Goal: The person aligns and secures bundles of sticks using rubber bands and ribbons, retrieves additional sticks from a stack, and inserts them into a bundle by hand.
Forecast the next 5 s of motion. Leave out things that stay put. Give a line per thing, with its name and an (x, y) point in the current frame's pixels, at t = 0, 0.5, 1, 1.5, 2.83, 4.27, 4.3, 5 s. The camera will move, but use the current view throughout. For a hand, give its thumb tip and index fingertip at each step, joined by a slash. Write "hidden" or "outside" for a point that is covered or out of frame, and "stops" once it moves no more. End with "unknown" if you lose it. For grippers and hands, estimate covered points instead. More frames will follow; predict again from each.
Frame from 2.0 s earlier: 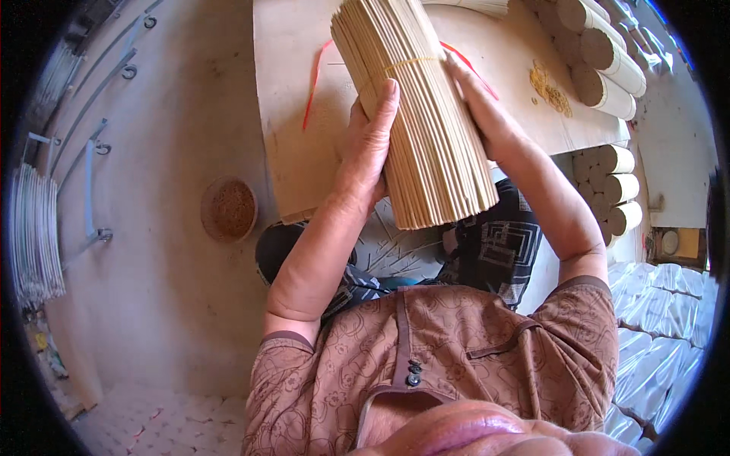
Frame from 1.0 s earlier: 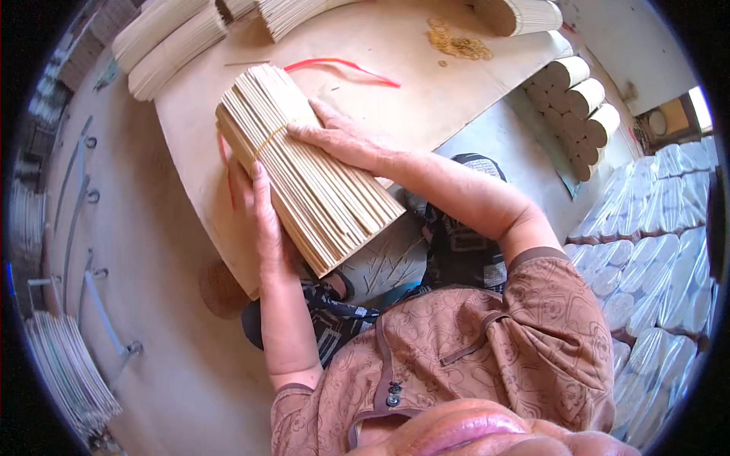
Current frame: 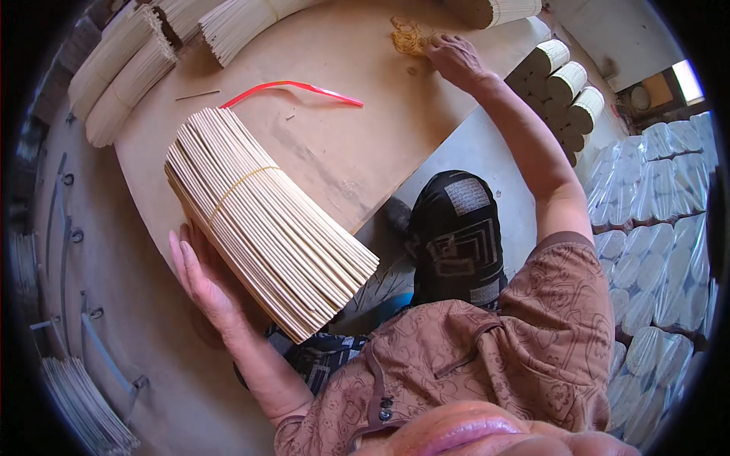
yellow rubber band: hidden (458, 45) (399, 115) (335, 306) hidden hidden hidden hidden
left hand: (181, 248)/(176, 233) (171, 253)/(168, 236) (206, 272)/(180, 244) (348, 312)/(334, 305) (320, 394)/(313, 357) (211, 303)/(188, 307) (211, 302)/(190, 307) (218, 291)/(195, 292)
right hand: (434, 58)/(433, 54) (464, 32)/(460, 36) (424, 86)/(413, 99) (355, 304)/(344, 302) (418, 344)/(400, 335) (466, 244)/(465, 235) (466, 241)/(468, 233) (414, 322)/(403, 303)

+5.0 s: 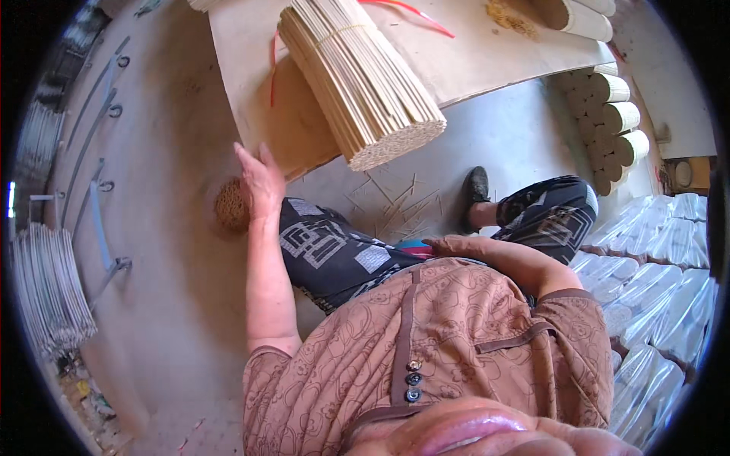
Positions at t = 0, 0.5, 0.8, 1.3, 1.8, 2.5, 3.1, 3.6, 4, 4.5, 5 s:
left hand: (262, 146)/(235, 146) (267, 148)/(239, 147) (259, 158)/(234, 155) (256, 166)/(231, 161) (259, 168)/(228, 161) (282, 174)/(237, 167) (317, 309)/(258, 304) (323, 370)/(281, 379) (289, 367)/(266, 385) (296, 401)/(295, 406) (288, 414)/(298, 413)
right hand: (428, 264)/(421, 244) (413, 269)/(394, 253) (412, 275)/(393, 260) (416, 290)/(399, 272) (419, 291)/(401, 273) (458, 316)/(452, 300) (460, 246)/(453, 244) (402, 231)/(390, 226) (222, 167)/(250, 178) (118, 209)/(147, 211) (110, 233)/(135, 228)

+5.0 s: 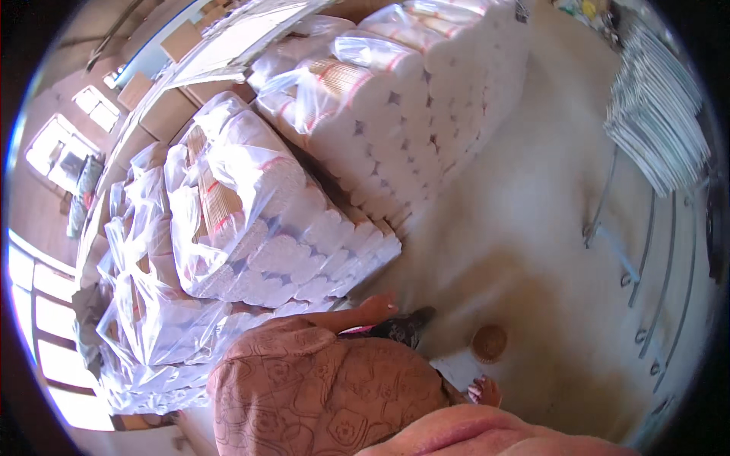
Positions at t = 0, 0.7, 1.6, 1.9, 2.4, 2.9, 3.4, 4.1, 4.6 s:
yellow rubber band: hidden hidden (204, 237) (199, 248) (180, 255) hidden hidden hidden hidden
metal-framed mesh drying tray: (245, 36) (245, 36) (245, 36) (229, 46) (231, 49) (241, 44) (234, 48) (243, 39) (246, 23)
handful of thin sticks: hidden hidden (231, 34) (231, 34) (239, 35) (245, 36) (234, 41) (248, 28) (264, 42)
left hand: (395, 309)/(392, 300) (379, 191)/(368, 154) (194, 269)/(218, 222) (189, 278)/(205, 234) (165, 280)/(182, 243) (193, 118)/(203, 120) (195, 82)/(204, 83) (217, 61)/(220, 61) (245, 35)/(252, 37)
right hand: (488, 379)/(481, 377) (502, 180)/(505, 179) (247, 38)/(254, 14) (216, 66)/(224, 42) (242, 24)/(253, 18) (275, 31)/(275, 42) (281, 22)/(283, 35) (294, 8)/(293, 15) outside/(330, 0)

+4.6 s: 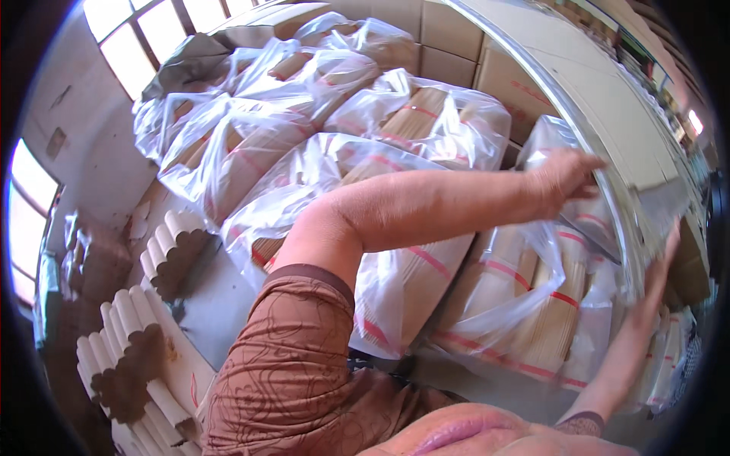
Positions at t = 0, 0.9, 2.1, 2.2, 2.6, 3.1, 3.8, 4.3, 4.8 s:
metal-framed mesh drying tray: (605, 108) (539, 196) (545, 176) (545, 176) (534, 172) stops
handful of thin sticks: (592, 167) (559, 244) (573, 233) (572, 236) (572, 230) (559, 222) (562, 220) (562, 216) (563, 214)
handful of thin sticks: hidden (459, 123) (476, 128) (477, 129) (463, 123) stops
left hand: (601, 161)/(599, 169) (566, 352)/(556, 337) (527, 238)/(528, 246) (533, 233)/(535, 242) (454, 180)/(461, 189) (449, 152)/(450, 159) (470, 151)/(470, 158) (474, 155)/(474, 161) (481, 155)/(483, 162)
right hand: (662, 237)/(659, 227) (651, 285)/(637, 280) (566, 252)/(591, 215) (585, 222)/(603, 198) (532, 162)/(540, 151) (503, 145)/(511, 146) (536, 126)/(546, 129) (529, 130)/(541, 128) (521, 134)/(538, 134)

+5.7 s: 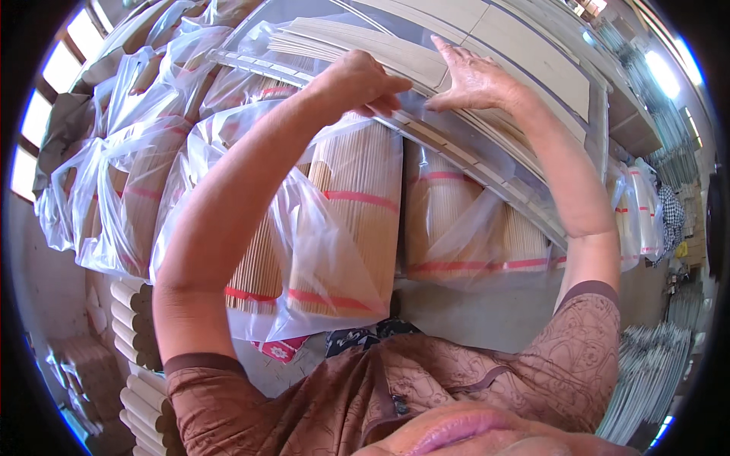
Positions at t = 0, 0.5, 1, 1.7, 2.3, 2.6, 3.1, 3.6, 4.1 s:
handful of thin sticks: (496, 120) (497, 118) (509, 121) (515, 119) (547, 117) (567, 105) (565, 112) (593, 131) (597, 138)
handful of thin sticks: (354, 51) (349, 47) (362, 44) (364, 53) (368, 49) (374, 53) (366, 39) (393, 28) (426, 76)
left hand: (412, 88)/(393, 92) (406, 98)/(421, 31) (419, 82)/(415, 42) (421, 65)/(404, 43) (420, 65)/(420, 41) (413, 76)/(411, 32) (383, 43)/(395, 28) (394, 25)/(406, 18) (432, 92)/(454, 68)
right hand: (436, 108)/(442, 38) (458, 107)/(455, 47) (469, 103)/(483, 78) (471, 89)/(480, 83) (484, 48)/(488, 49) (495, 3)/(505, 3) outside (572, 9)/(576, 9) (552, 17)/(556, 9)

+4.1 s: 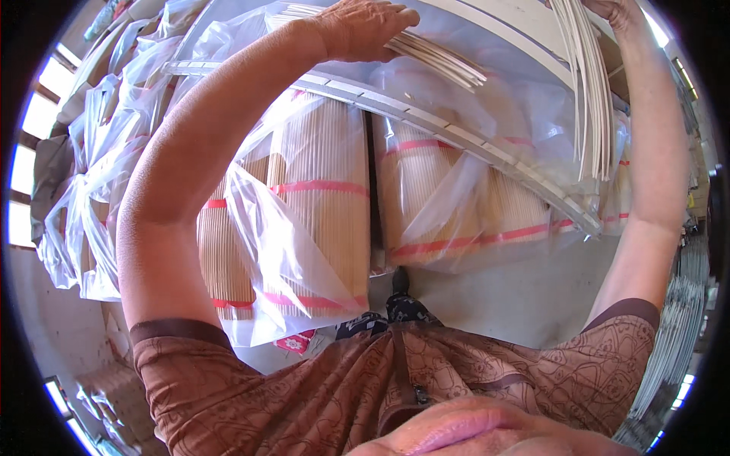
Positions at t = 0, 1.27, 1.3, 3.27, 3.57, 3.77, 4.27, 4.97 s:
handful of thin sticks: (590, 82) (577, 82) (576, 83) hidden (150, 438) (159, 448) (192, 449) (204, 443)
handful of thin sticks: (388, 40) (374, 31) (373, 29) hidden hidden hidden hidden hidden
left hand: (394, 56)/(413, 26) (344, 43)/outside (340, 43)/outside (337, 370)/(327, 359) (341, 393)/(338, 385) (337, 400)/(333, 392) (340, 417)/(342, 410) (340, 425)/(341, 418)

